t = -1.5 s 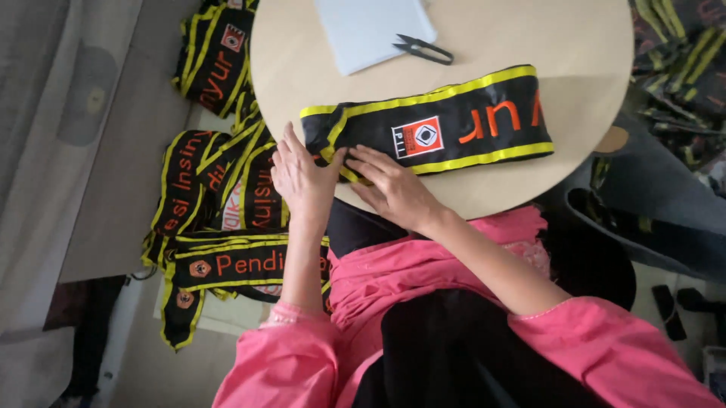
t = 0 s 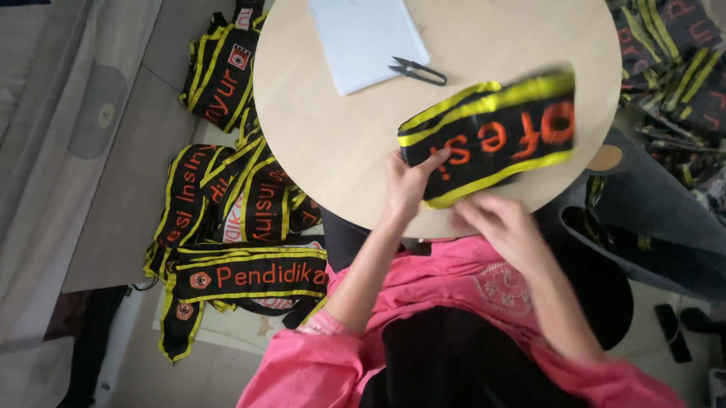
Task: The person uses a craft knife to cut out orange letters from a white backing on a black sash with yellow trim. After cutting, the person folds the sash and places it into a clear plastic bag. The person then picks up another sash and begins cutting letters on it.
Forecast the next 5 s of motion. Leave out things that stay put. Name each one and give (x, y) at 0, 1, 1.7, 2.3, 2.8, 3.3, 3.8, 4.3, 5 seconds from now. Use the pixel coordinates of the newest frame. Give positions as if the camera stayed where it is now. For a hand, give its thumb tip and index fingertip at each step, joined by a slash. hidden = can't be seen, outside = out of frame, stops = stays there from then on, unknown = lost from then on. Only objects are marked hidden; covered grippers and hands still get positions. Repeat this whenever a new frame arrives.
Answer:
black sash with yellow trim: (490, 136) (410, 96) (478, 63) (438, 118) (423, 173) (431, 174) (411, 150) (450, 144) (479, 150)
clear plastic bag: (368, 41) (368, 41) (368, 41) (368, 36) (388, 52) (403, 96) (396, 4) (422, 48) (382, 80)
clear plastic bag: hidden hidden hidden hidden hidden hidden (420, 6) (416, 47) (389, 57)
left hand: (451, 146)/(441, 146) (368, 90)/(372, 77) (368, 72)/(379, 67) (373, 84)/(377, 67) (424, 89)/(438, 81) (421, 149)/(438, 115) (352, 12)/outside (361, 79)/(373, 88) (428, 111)/(419, 77)
right hand: (450, 196)/(465, 193) (401, 95)/(404, 87) (479, 59)/(481, 57) (439, 112)/(430, 86) (407, 139)/(406, 126) (400, 141)/(398, 137) (404, 135)/(395, 115) (451, 130)/(434, 121) (480, 136)/(459, 122)

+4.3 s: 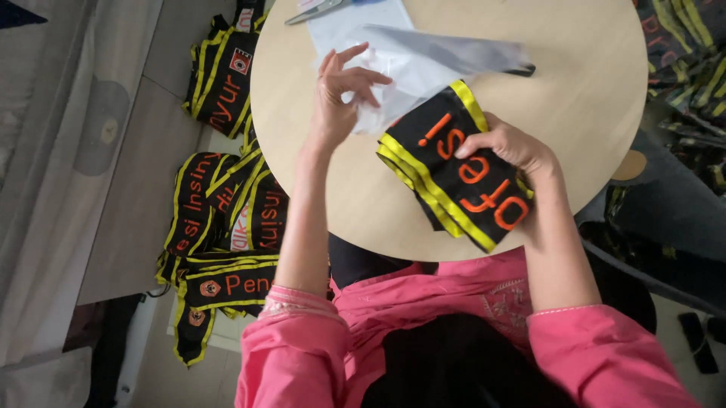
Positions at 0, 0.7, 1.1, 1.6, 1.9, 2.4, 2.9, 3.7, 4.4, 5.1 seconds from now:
black sash with yellow trim: (457, 167) (489, 173) (489, 173) (489, 173) (569, 185) (553, 211) (554, 234) (485, 267) (509, 245) (500, 261)
clear plastic bag: (425, 66) (384, 93) (380, 85) (408, 109) (410, 178) (395, 189) (408, 180) (394, 165) (411, 178) (423, 168)
clear plastic bag: (420, 62) (384, 74) stops
left hand: (361, 98)/(374, 109) (434, 125)/(425, 89) (384, 113)/(384, 117) (363, 91)/(380, 85) (385, 125)/(407, 133) (468, 198)/(449, 169) (451, 196)/(464, 179) (444, 174)/(452, 165) (466, 182)/(465, 169) (488, 188)/(492, 185)
right hand: (458, 153)/(439, 140) (489, 159)/(467, 141) (484, 173)/(468, 141) (496, 164)/(473, 143) (569, 186)/(553, 166) (560, 200)/(546, 184) (555, 229)/(540, 205) (484, 254)/(496, 254) (504, 230)/(510, 233) (477, 222)/(485, 210)

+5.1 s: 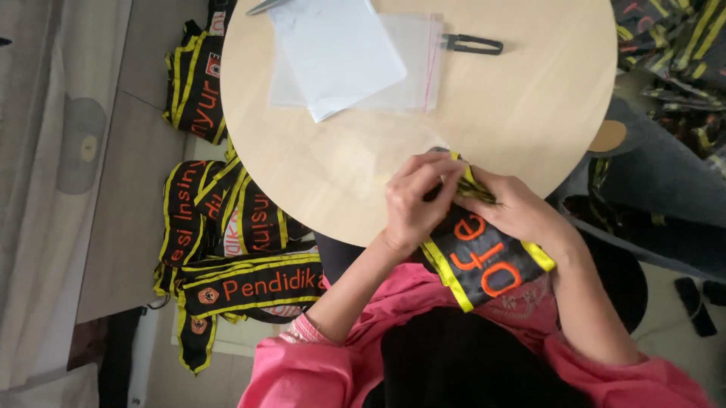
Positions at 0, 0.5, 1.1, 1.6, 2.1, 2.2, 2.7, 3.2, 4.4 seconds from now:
black sash with yellow trim: (479, 240) (456, 214) (473, 225) (472, 290) (473, 306) (469, 310) (482, 305) (461, 333) (468, 293)
clear plastic bag: (386, 153) (405, 107) (432, 114) (435, 192) (422, 215) (428, 220) (443, 229) (385, 246) (453, 272)
left hand: (459, 168)/(462, 165) (424, 185)/(400, 163) (424, 194)/(430, 181) (467, 258)/(448, 234) (454, 290)/(433, 252) (445, 290)/(418, 252) (459, 310)/(449, 270) (427, 282)/(413, 268) (498, 312)/(479, 288)
right hand: (453, 203)/(461, 191) (452, 175)/(455, 157) (496, 181)/(504, 181) (490, 231)/(504, 220) (501, 249)/(509, 236) (492, 258)/(505, 247) (514, 264)/(515, 288) (516, 388)/(488, 346) (490, 322)/(498, 313)

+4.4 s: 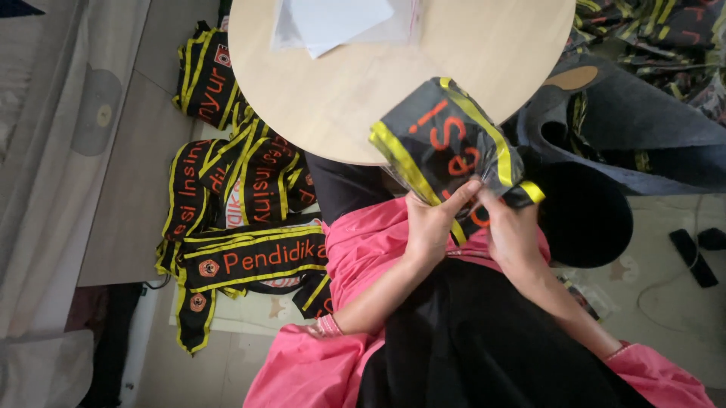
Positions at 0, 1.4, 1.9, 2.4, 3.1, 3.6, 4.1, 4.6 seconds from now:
black sash with yellow trim: (451, 156) (443, 133) (417, 110) (413, 100) (414, 105) (423, 103) (549, 176) (611, 286)
clear plastic bag: (437, 136) (443, 133) (417, 110) (417, 104) (416, 109) (425, 105) (552, 174) (611, 286)
left hand: (481, 176)/(463, 160) (400, 88)/(393, 92) (427, 99)/(404, 79) (459, 185)/(458, 143) (409, 167)/(408, 171) (417, 166)/(408, 163) (481, 196)/(450, 136) (447, 164)/(442, 146)
right hand: (472, 171)/(479, 163) (495, 110)/(491, 124) (477, 89)/(452, 89) (502, 116)/(488, 108) (467, 144)/(466, 148) (423, 176)/(417, 145) (596, 159)/(603, 142) (598, 249)/(590, 254)

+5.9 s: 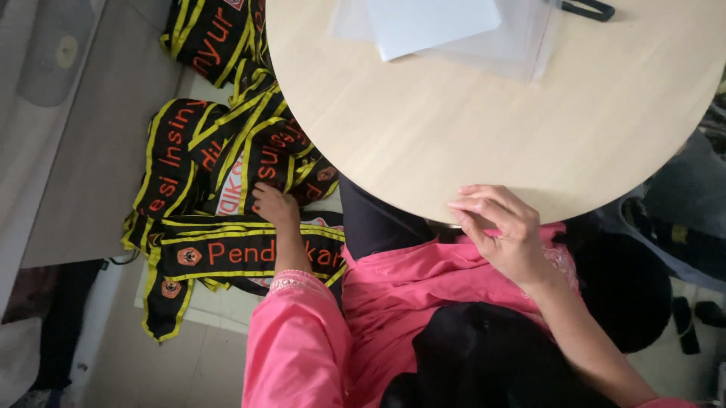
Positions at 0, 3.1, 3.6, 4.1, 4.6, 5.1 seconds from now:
black sash with yellow trim: (259, 170) (445, 169) (487, 181) (483, 194) (457, 202) (459, 235)
black thread snips: (583, 7) (583, 7) (583, 7) (583, 7) (583, 7) (610, 40)
left hand: (289, 195)/(257, 187) (367, 183)/(360, 164) (493, 201)/(489, 158) (495, 217)/(495, 172) (589, 155)/(556, 116) (568, 151)/(550, 154)
right hand: (453, 212)/(453, 211) (527, 206)/(525, 150) (711, 134)/(710, 131) (586, 177)/(584, 164) (599, 34)/(629, 2) (613, 66)/(619, 59)

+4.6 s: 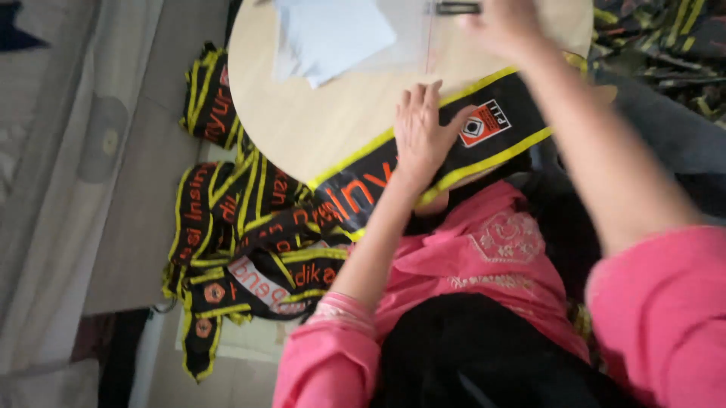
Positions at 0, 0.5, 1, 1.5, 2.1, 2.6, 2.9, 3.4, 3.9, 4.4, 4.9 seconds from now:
black sash with yellow trim: (380, 176) (379, 198) (382, 220) (373, 222) (377, 222) (377, 220) stops
black thread snips: (456, 8) (483, 26) (496, 110) (493, 145) (485, 174) (486, 172) (486, 172) (487, 169) (491, 174) (497, 174) (490, 172)
left hand: (472, 111)/(439, 89) (442, 110)/(430, 116) (450, 146)/(424, 116) (455, 142)/(459, 148) (441, 157)/(442, 153) (445, 161)/(446, 154) (450, 163)/(448, 153) (455, 167)/(453, 154) (459, 171)/(458, 158) stops
right hand: (467, 23)/outside (492, 44)/(500, 38) (501, 111)/(496, 83) (473, 144)/(483, 122) (466, 167)/(478, 147) (468, 168)/(479, 147) (468, 171)/(480, 149) (474, 171)/(486, 151) (478, 173)/(490, 153) (485, 171)/(493, 153) (481, 180)/(494, 159)

